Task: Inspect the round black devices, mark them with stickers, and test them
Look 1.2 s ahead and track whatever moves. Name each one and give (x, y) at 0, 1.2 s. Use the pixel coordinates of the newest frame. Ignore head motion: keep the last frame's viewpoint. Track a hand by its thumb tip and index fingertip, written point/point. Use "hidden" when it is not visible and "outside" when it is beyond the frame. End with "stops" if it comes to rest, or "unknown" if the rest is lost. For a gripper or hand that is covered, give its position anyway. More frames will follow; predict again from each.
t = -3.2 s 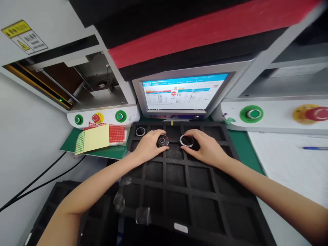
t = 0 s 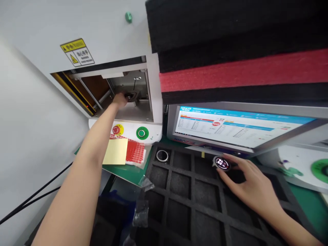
round black smartwatch: (129, 96) (121, 150)
left hand: (132, 97)/(129, 95) (123, 153)/(122, 146)

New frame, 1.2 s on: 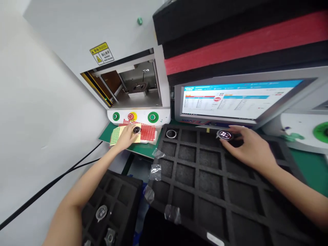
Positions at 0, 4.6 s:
right hand: (221, 139)/(227, 131) (217, 131)/(221, 123)

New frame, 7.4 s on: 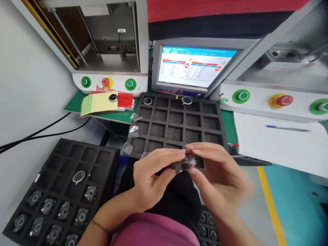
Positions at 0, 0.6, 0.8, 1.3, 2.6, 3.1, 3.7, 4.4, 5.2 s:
round black smartwatch: (186, 163) (185, 165) (186, 165) (186, 164) (188, 163) (190, 161) (190, 157) (163, 156) (142, 148)
clear protective film: (136, 118) (136, 118) (136, 118) (136, 118) (136, 118) (136, 118) (136, 118) (136, 118) (150, 150)
small red sticker: (191, 165) hidden hidden hidden hidden hidden (201, 163) (152, 109) (145, 129)
left hand: (180, 168)/(190, 157) (179, 169)/(186, 160) (176, 169)/(188, 161) (176, 167)/(189, 161) (181, 167)/(189, 162) (182, 166)/(190, 157) (186, 160)/(192, 152) (165, 148)/(164, 156) (134, 136)/(149, 146)
right hand: (184, 163)/(195, 151) (193, 168)/(189, 164) (194, 166)/(192, 170) (196, 165)/(192, 169) (199, 172)/(192, 176) (197, 164)/(194, 168) (195, 166)/(193, 165) (153, 117)/(153, 111) (153, 145)/(147, 133)

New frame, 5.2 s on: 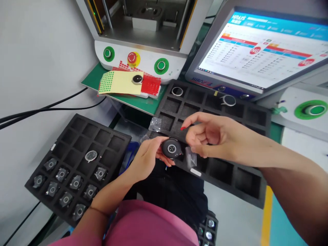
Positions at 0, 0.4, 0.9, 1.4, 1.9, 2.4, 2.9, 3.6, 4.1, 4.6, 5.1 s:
round black smartwatch: (172, 148) (182, 162) (185, 165) (195, 156) (196, 157) (183, 123) hidden hidden hidden hidden hidden
clear protective film: (191, 158) (182, 163) (182, 159) (198, 153) (196, 157) (183, 123) hidden hidden hidden hidden hidden
small red sticker: (183, 128) (175, 134) (179, 136) (205, 134) (203, 136) hidden hidden hidden hidden hidden hidden
left hand: (168, 133)/(176, 146) (183, 144)/(187, 164) (193, 168)/(193, 166) (202, 171)/(197, 153) (209, 169)/(202, 155) (211, 123)/(185, 125) unknown
right hand: (192, 152)/(185, 132) (185, 158)/(177, 139) (186, 158)/(179, 140) (207, 150)/(206, 136) (206, 159)/(202, 140) (228, 104)/(234, 94) (216, 102)/(216, 97) (207, 100)/(206, 99) (226, 102)/(225, 99) (232, 98)/(236, 92) (231, 101)/(233, 98)

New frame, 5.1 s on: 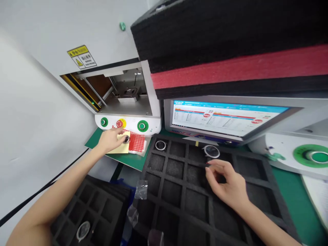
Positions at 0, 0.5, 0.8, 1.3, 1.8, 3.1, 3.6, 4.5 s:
round black smartwatch: (126, 139) (123, 137) (142, 200) outside outside outside outside outside
left hand: (123, 135)/(123, 133) (128, 141)/(127, 134) (136, 196)/(147, 197) outside outside outside outside outside
right hand: (208, 167)/(208, 165) (207, 168)/(207, 163) (204, 175)/(207, 170) outside outside outside outside outside

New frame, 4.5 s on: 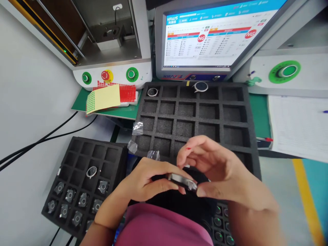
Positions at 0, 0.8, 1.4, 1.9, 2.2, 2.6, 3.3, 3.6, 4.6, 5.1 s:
round black smartwatch: (182, 182) (113, 91) stops
round black smartwatch: (152, 92) (152, 92) (152, 91) (153, 86) (158, 89) (190, 149) (185, 163) (156, 155) (131, 149) (157, 168)
clear protective film: hidden hidden hidden hidden (157, 89) (183, 147) (183, 170) (169, 153) (140, 116) (140, 116)
left hand: (181, 185)/(196, 181) (111, 90)/(109, 90) (152, 92)/(150, 92) (151, 90)/(151, 87) (153, 88)/(157, 88) (190, 142)/(187, 141) (184, 171)/(190, 155) (158, 149)/(168, 149) (135, 146)/(144, 141) (163, 173)/(173, 158)
right hand: (190, 189)/(188, 154) (220, 150)/(220, 154) (216, 153)/(213, 161) (234, 159)/(228, 165) (233, 160)/(228, 162) (210, 154)/(217, 145) (191, 173)/(192, 180) unknown

